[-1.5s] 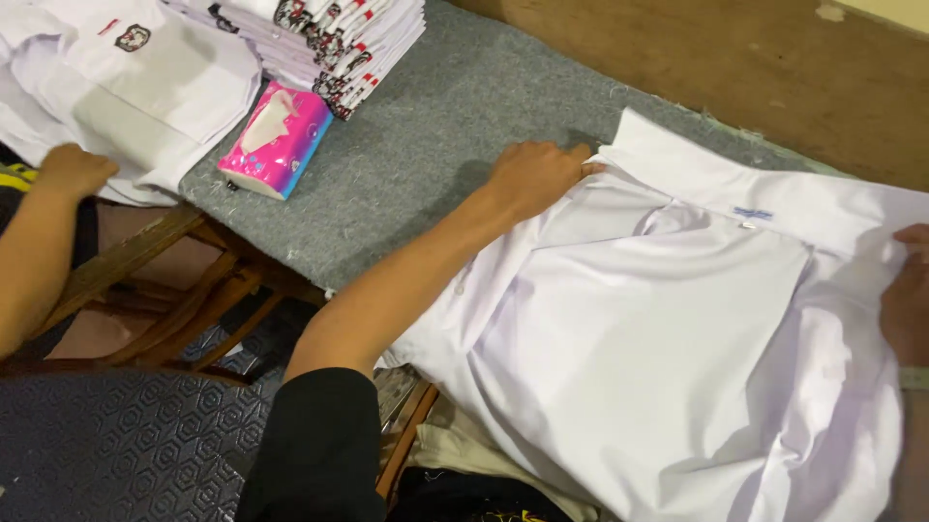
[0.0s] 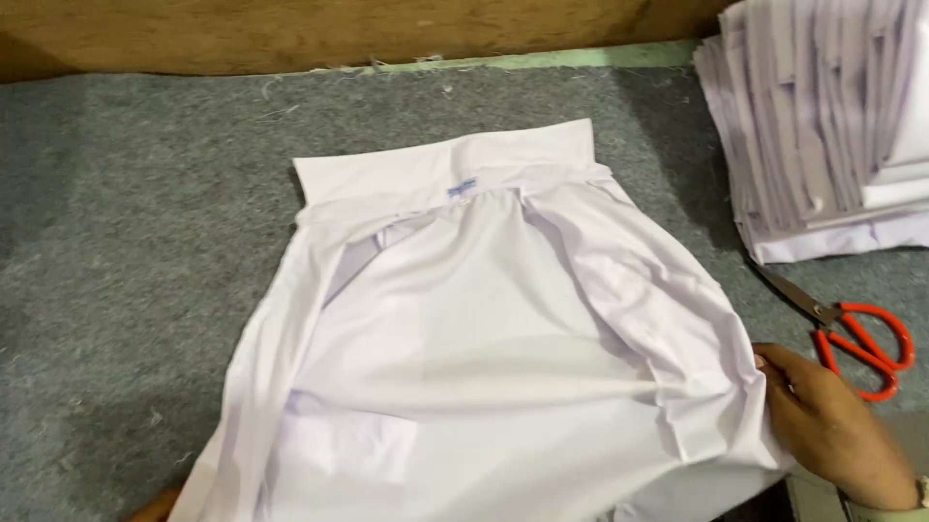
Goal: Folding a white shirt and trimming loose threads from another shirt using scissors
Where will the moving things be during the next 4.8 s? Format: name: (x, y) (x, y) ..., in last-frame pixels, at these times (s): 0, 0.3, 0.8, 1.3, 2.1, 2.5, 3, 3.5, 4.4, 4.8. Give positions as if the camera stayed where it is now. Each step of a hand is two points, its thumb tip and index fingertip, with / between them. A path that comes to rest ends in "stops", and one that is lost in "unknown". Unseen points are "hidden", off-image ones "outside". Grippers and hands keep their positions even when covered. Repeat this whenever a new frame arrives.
white collared shirt: (486, 370) (477, 365) (484, 353) (495, 354) (476, 312) (470, 311) (467, 315) (464, 312) (453, 305) (448, 301)
red-handled scissors: (827, 318) (827, 318) (826, 332) (673, 276) (389, 173) (387, 173) (378, 173) (371, 172) (361, 171) (354, 169)
left hand: (189, 487)/(163, 430) (188, 383)/(162, 338) (311, 183)/(300, 174) (286, 169)/(287, 138) (290, 180)/(298, 170) (292, 174)/(299, 170) (291, 175)/(297, 174) (285, 173)/(296, 176) (277, 174)/(289, 181) (277, 175)/(289, 182)
right hand: (756, 362)/(733, 354) (867, 345)/(892, 314) (844, 376)/(857, 316) (717, 304)/(721, 216) (432, 203)/(418, 161) (434, 206)/(419, 165) (425, 206)/(405, 163) (418, 195)/(398, 164) (405, 196)/(390, 161) (400, 193)/(384, 160)

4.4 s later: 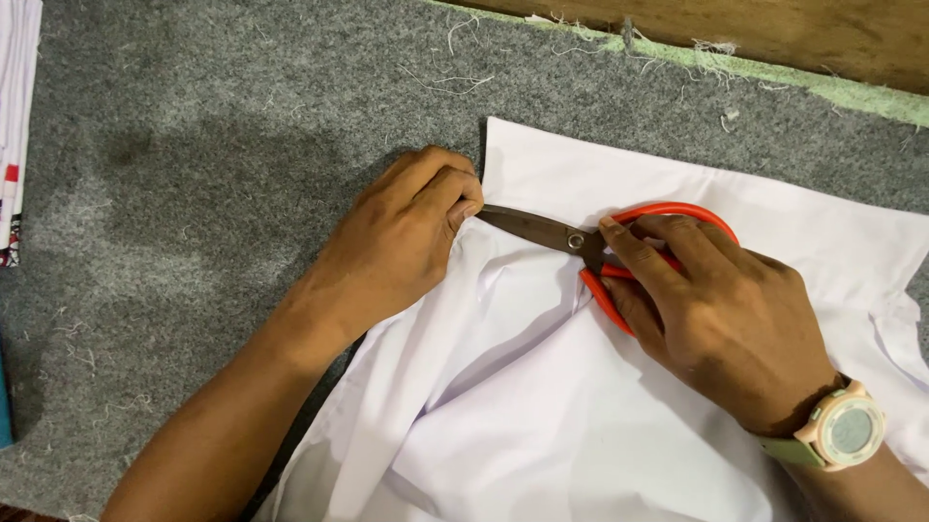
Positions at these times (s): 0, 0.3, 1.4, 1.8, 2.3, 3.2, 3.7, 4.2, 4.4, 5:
white collared shirt: (610, 421) (606, 413) (613, 405) (613, 412) (606, 419) (608, 417) (606, 414) (620, 424) (620, 424) (651, 510)
red-handled scissors: (578, 242) (569, 237) (606, 236) (600, 241) (572, 251) (605, 228) (600, 229) (599, 226) (662, 188) outside
left hand: (447, 199)/(464, 218) (446, 200)/(463, 218) (458, 194)/(459, 197) (433, 202)/(452, 206) (442, 204)/(457, 213) (476, 200)/(477, 187) (478, 190)/(478, 198) (460, 175)/(462, 173) (438, 147)/(435, 160) (600, 298)/(581, 222)
right hand: (614, 279)/(610, 221) (609, 274)/(602, 218) (644, 281)/(644, 223) (638, 288)/(638, 225) (615, 295)/(604, 235) (641, 275)/(641, 216) (638, 268)/(634, 215) (643, 270)/(637, 212) (706, 248)/(704, 177) outside

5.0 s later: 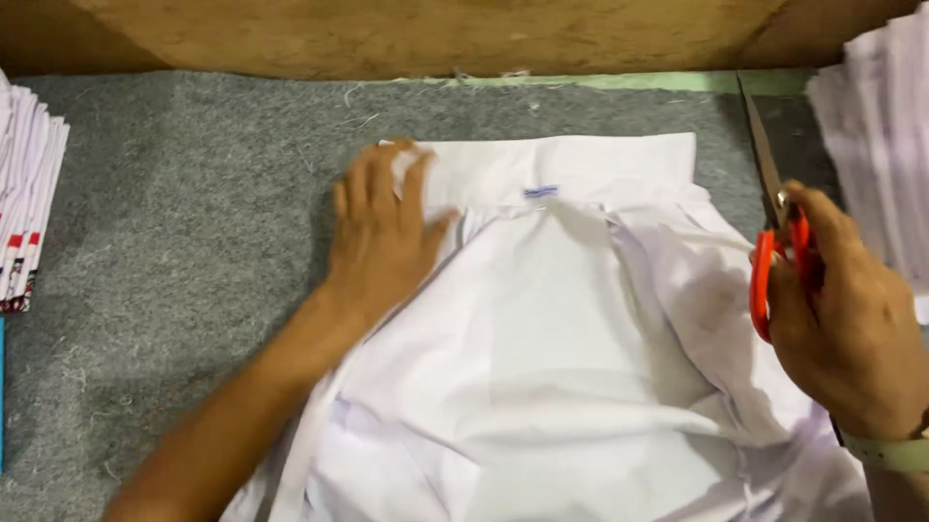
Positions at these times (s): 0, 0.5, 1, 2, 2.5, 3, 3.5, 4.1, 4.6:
white collared shirt: (552, 377) (529, 390) (516, 380) (550, 414) (531, 390) (520, 395) (548, 392) (569, 378) (523, 367)
red-handled scissors: (780, 203) (752, 346) (696, 176) (840, 210) (605, 236) (640, 224) (818, 144) (805, 148) (783, 165)
left hand: (460, 214)/(430, 165) (463, 367)/(489, 292) (374, 187)/(317, 162) (496, 345)/(517, 293) (559, 419)/(569, 336) (551, 410)/(562, 337) (557, 405)/(574, 336) (610, 191)/(627, 190) (366, 170)/(317, 141)
right hand: (780, 261)/(794, 190) (736, 392)/(771, 335) (648, 237)/(697, 171) (758, 247)/(813, 205) (612, 272)/(611, 222) (633, 258)/(649, 206) (783, 167)/(837, 130) (794, 189)/(827, 141) (750, 182)/(782, 166)

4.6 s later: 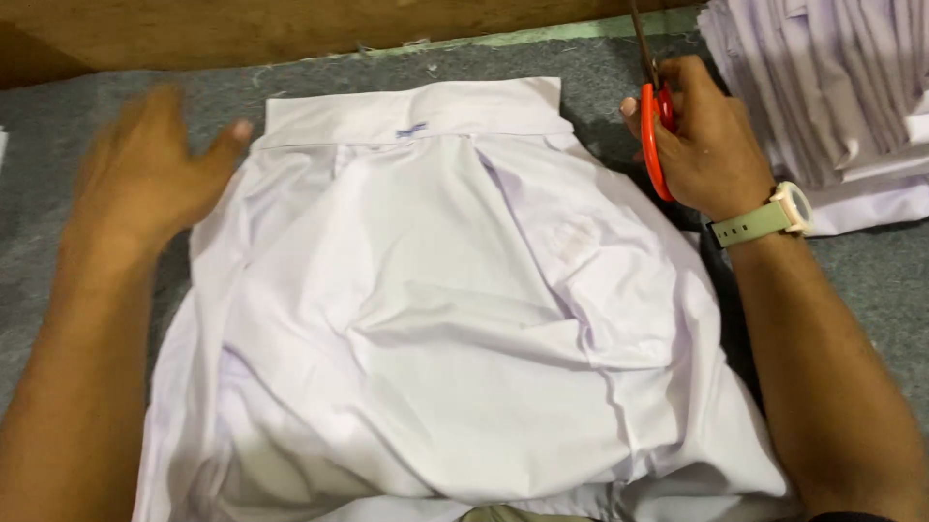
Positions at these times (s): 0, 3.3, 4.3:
red-handled scissors: (653, 84) hidden (605, 322)
left hand: (250, 126)/(203, 104) (139, 229)/(167, 210) (233, 381)/(237, 372)

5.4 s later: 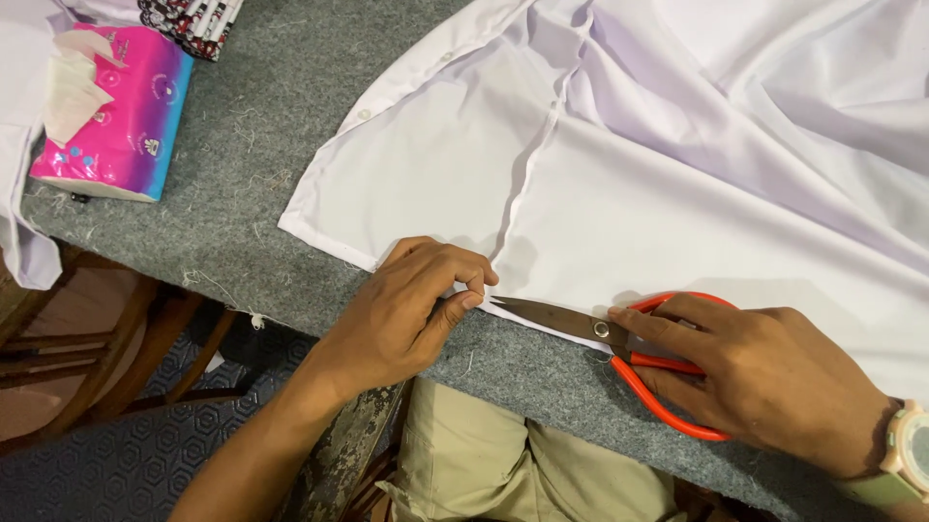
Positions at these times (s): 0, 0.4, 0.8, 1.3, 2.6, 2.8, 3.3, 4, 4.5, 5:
white collared shirt: (682, 167) (667, 162) (663, 157) (784, 210) (784, 210) (784, 210) (759, 152) (733, 149) (734, 152) (739, 146)
red-handled scissors: (604, 331) (599, 325) (606, 323) (731, 262) (924, 406) (770, 298) (670, 277) (677, 284) (675, 283) (705, 238)
left hand: (474, 294)/(477, 296) (477, 296)/(474, 302) (455, 297)/(467, 296) (315, 355)/(306, 297) (430, 274)/(437, 217) (531, 203)/(571, 216) (545, 237)/(551, 217) (545, 235)/(541, 241) (545, 241)/(541, 251) (533, 109)/(549, 90)
right hand: (640, 374)/(618, 319) (640, 372)/(612, 313) (646, 366)/(622, 308) (742, 323)/(756, 238) (879, 464)/outside (793, 353)/(784, 274) (706, 321)/(673, 258) (718, 320)/(690, 258) (715, 320)/(688, 259) (728, 267)/(725, 211)

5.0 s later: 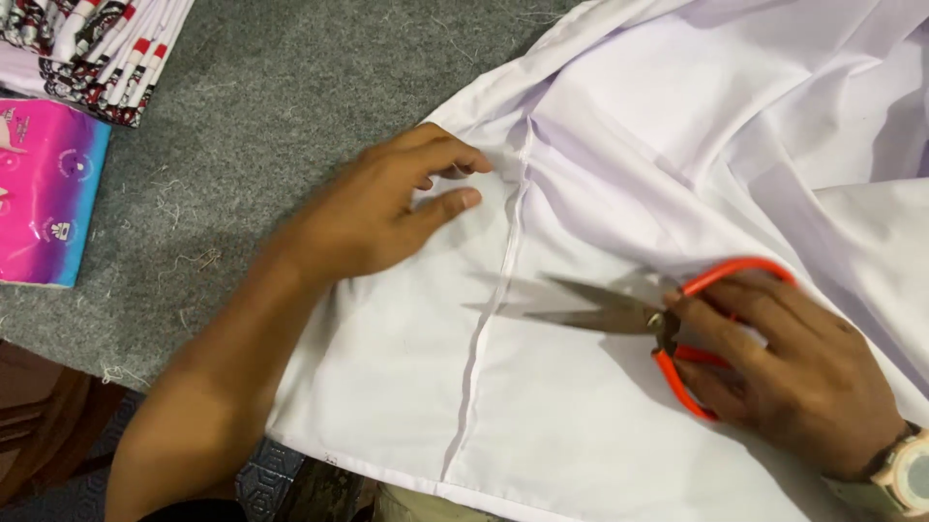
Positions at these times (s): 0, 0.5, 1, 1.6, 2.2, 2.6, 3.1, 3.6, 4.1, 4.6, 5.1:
white collared shirt: (682, 246) (691, 256) (687, 283) (682, 307) (713, 348) (689, 321) (698, 288) (710, 300) (713, 287) (722, 293) (721, 303)
red-handled scissors: (658, 320) (717, 259) (628, 132) (745, 249) (871, 312) (854, 146) outside (704, 257) (699, 272) stops
left hand: (473, 197)/(490, 173) (479, 210)/(504, 147) (503, 120)/(527, 91) (537, 368)/(526, 191) (492, 149)/(506, 112) (562, 83)/(566, 59) (558, 59)/(579, 54) (592, 252)/(613, 201) (575, 222)/(579, 213) (569, 213)/(577, 207) (569, 211)/(584, 197)
right hand: (683, 348)/(675, 297) (735, 309)/(722, 245) (636, 177)/(645, 122) (751, 297)/(771, 232) (867, 363)/(896, 292) (842, 198)/(884, 131) outside (734, 311)/(733, 229) (724, 317)/(721, 263) stops

